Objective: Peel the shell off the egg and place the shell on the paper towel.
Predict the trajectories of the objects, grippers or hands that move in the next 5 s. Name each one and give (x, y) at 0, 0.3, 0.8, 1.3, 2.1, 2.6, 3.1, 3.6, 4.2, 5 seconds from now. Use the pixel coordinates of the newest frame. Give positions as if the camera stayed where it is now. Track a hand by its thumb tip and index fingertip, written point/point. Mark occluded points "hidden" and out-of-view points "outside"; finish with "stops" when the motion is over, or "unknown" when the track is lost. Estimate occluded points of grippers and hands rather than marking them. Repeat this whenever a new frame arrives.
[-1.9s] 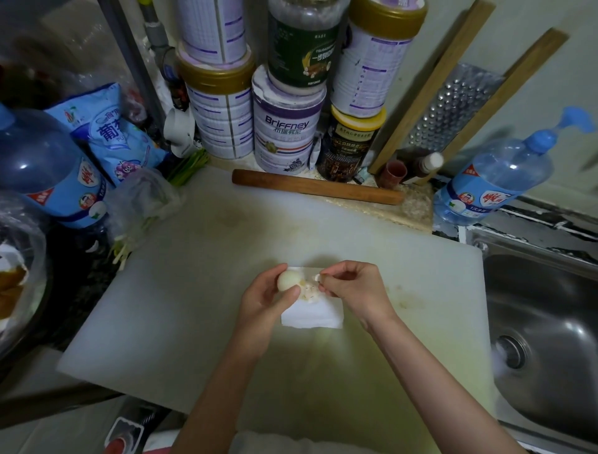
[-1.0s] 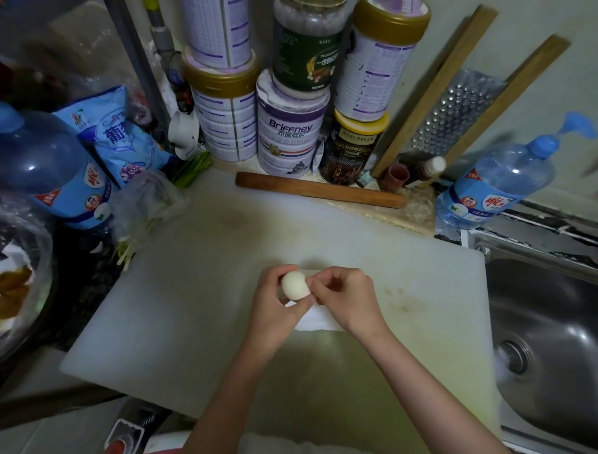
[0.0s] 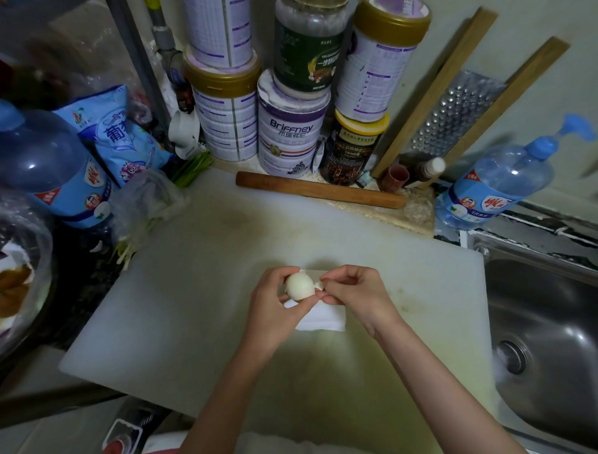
eggshell pieces: (319, 286) (324, 278) (314, 298) hidden hidden hidden (325, 283) hidden hidden (315, 295)
left hand: (321, 295)/(303, 270) (318, 300)/(304, 270) (306, 296)/(292, 271) (309, 291)/(298, 265) (310, 295)/(301, 270) (316, 292)/(304, 270) (313, 295)/(298, 271) (314, 293)/(299, 268) (316, 292)/(301, 267) (310, 290)/(292, 269)
right hand: (320, 286)/(320, 283) (326, 280)/(326, 277) (320, 279)/(318, 291) (305, 287)/(309, 287) (312, 294)/(311, 297) (318, 291)/(315, 297) (334, 282)/(327, 291) (303, 286)/(308, 280) (314, 283)/(319, 288) (328, 282)/(330, 289)

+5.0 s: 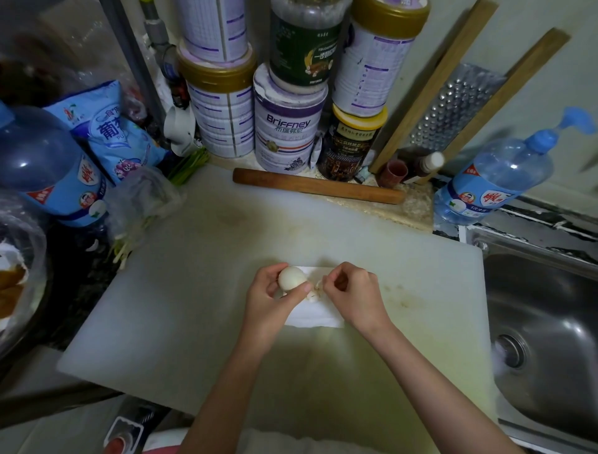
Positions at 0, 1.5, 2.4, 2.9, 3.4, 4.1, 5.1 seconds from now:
eggshell pieces: (314, 292) hidden (321, 268) (317, 284) hidden hidden hidden
left hand: (308, 287)/(290, 266) (307, 283)/(303, 259) (314, 282)/(299, 261) (310, 288)/(294, 261) (315, 288)/(299, 265) stops
right hand: (326, 279)/(329, 286) (313, 274)/(311, 288) (329, 271)/(321, 276) (324, 279)/(325, 288) (306, 277)/(304, 277) (321, 275)/(321, 279) (306, 278)/(307, 280)

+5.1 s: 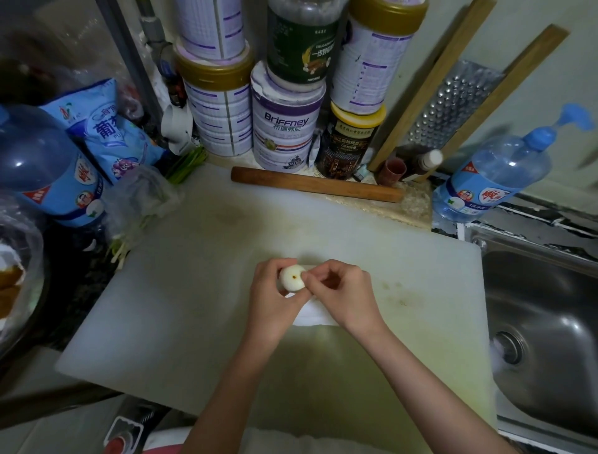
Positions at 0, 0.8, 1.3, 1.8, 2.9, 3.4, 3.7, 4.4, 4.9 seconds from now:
boiled egg: (293, 278) (295, 277) (291, 281) (302, 285) (306, 284) (303, 279) (304, 280) (298, 281) (293, 272)
eggshell pieces: hidden (315, 272) (316, 283) hidden hidden (318, 276) (321, 277) (319, 286) hidden
left hand: (314, 285)/(299, 264) (316, 285)/(296, 264) (296, 278)/(297, 272) (298, 285)/(311, 276) (303, 274)/(317, 273) (309, 290)/(302, 266) (309, 291)/(301, 263) (302, 289)/(295, 267) (278, 256)/(310, 272)
right hand: (305, 277)/(306, 279) (324, 277)/(319, 285) (323, 280)/(321, 292) (319, 277)/(315, 269) (310, 284)/(318, 283) (317, 280)/(323, 275) (324, 274)/(329, 271) (325, 287)/(321, 282) (320, 264)/(314, 249)

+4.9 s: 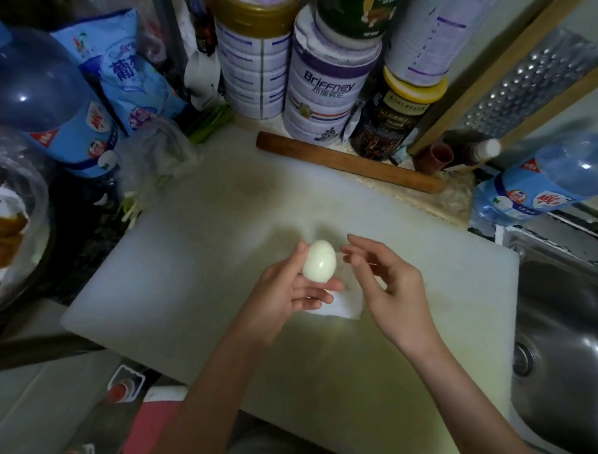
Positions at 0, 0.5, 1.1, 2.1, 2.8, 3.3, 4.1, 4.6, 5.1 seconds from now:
boiled egg: (319, 261) (338, 267) (323, 278) (324, 267) (339, 273) (336, 269) (336, 271) (323, 285) (315, 279)
left hand: (305, 242)/(337, 263) (315, 252)/(330, 272) (318, 259)/(328, 262) (311, 243)/(323, 257) (322, 248)/(325, 272) (341, 284)/(333, 252) (323, 264)/(346, 272) (315, 274)/(336, 288) (299, 270)/(334, 287)
right hand: (350, 257)/(345, 238) (330, 284)/(335, 241) (330, 277)/(330, 270) (354, 262)/(360, 270) (339, 273)/(334, 257) (348, 252)/(340, 248) (327, 283)/(332, 248) (336, 260)/(339, 271) (352, 277)/(338, 282)

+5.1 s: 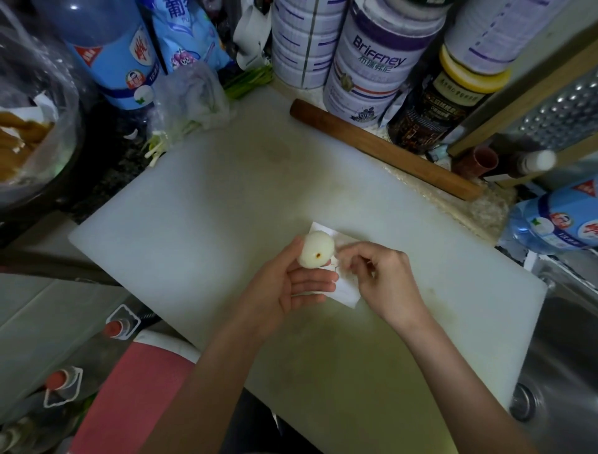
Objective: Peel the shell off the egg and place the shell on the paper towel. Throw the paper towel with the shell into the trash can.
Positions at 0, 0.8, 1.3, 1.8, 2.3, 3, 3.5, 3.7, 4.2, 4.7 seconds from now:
boiled egg: (316, 250) (303, 241) (312, 258) (316, 253) (322, 252) (342, 193) (350, 202) stops
left hand: (301, 237)/(334, 264) (293, 233)/(320, 251) (312, 281)/(308, 245) (325, 268)/(323, 243) (322, 272)/(327, 238) (350, 209)/(348, 182) (351, 221)/(357, 180) (324, 210)/(325, 187) (288, 257)/(285, 256) (292, 237)/(296, 240)
right hand: (356, 260)/(340, 261) (341, 260)/(344, 257) (335, 251)/(329, 239) (336, 245)/(333, 246) (356, 238)/(357, 250) (351, 261)/(344, 238) (361, 262)/(362, 269) (364, 261)/(347, 249) (348, 254)/(348, 255) (356, 263)/(353, 263)

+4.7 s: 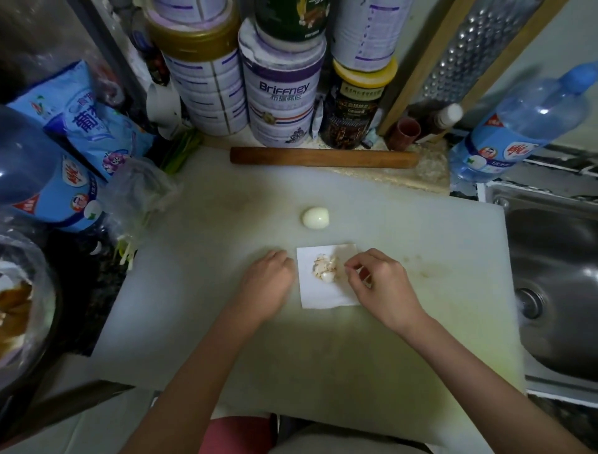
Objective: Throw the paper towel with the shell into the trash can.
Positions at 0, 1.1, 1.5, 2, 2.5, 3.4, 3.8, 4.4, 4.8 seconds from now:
white paper towel: (328, 276) (328, 276) (328, 276) (328, 276) (330, 277) (330, 290) stops
left hand: (286, 271)/(290, 271) (280, 281)/(282, 272) (288, 285)/(288, 287) (326, 279)/(320, 281) (299, 250)/(297, 239) (296, 295)/(304, 293) (297, 305)/(303, 297) (325, 285)/(313, 271) (317, 285)/(315, 277)
right hand: (350, 269)/(347, 270) (337, 281)/(335, 279) (351, 280)/(344, 275) (350, 282)/(350, 287) (360, 259)/(354, 244) (367, 290)/(363, 286) (349, 278)/(356, 279) (345, 288)/(353, 268) (350, 289)/(356, 280)

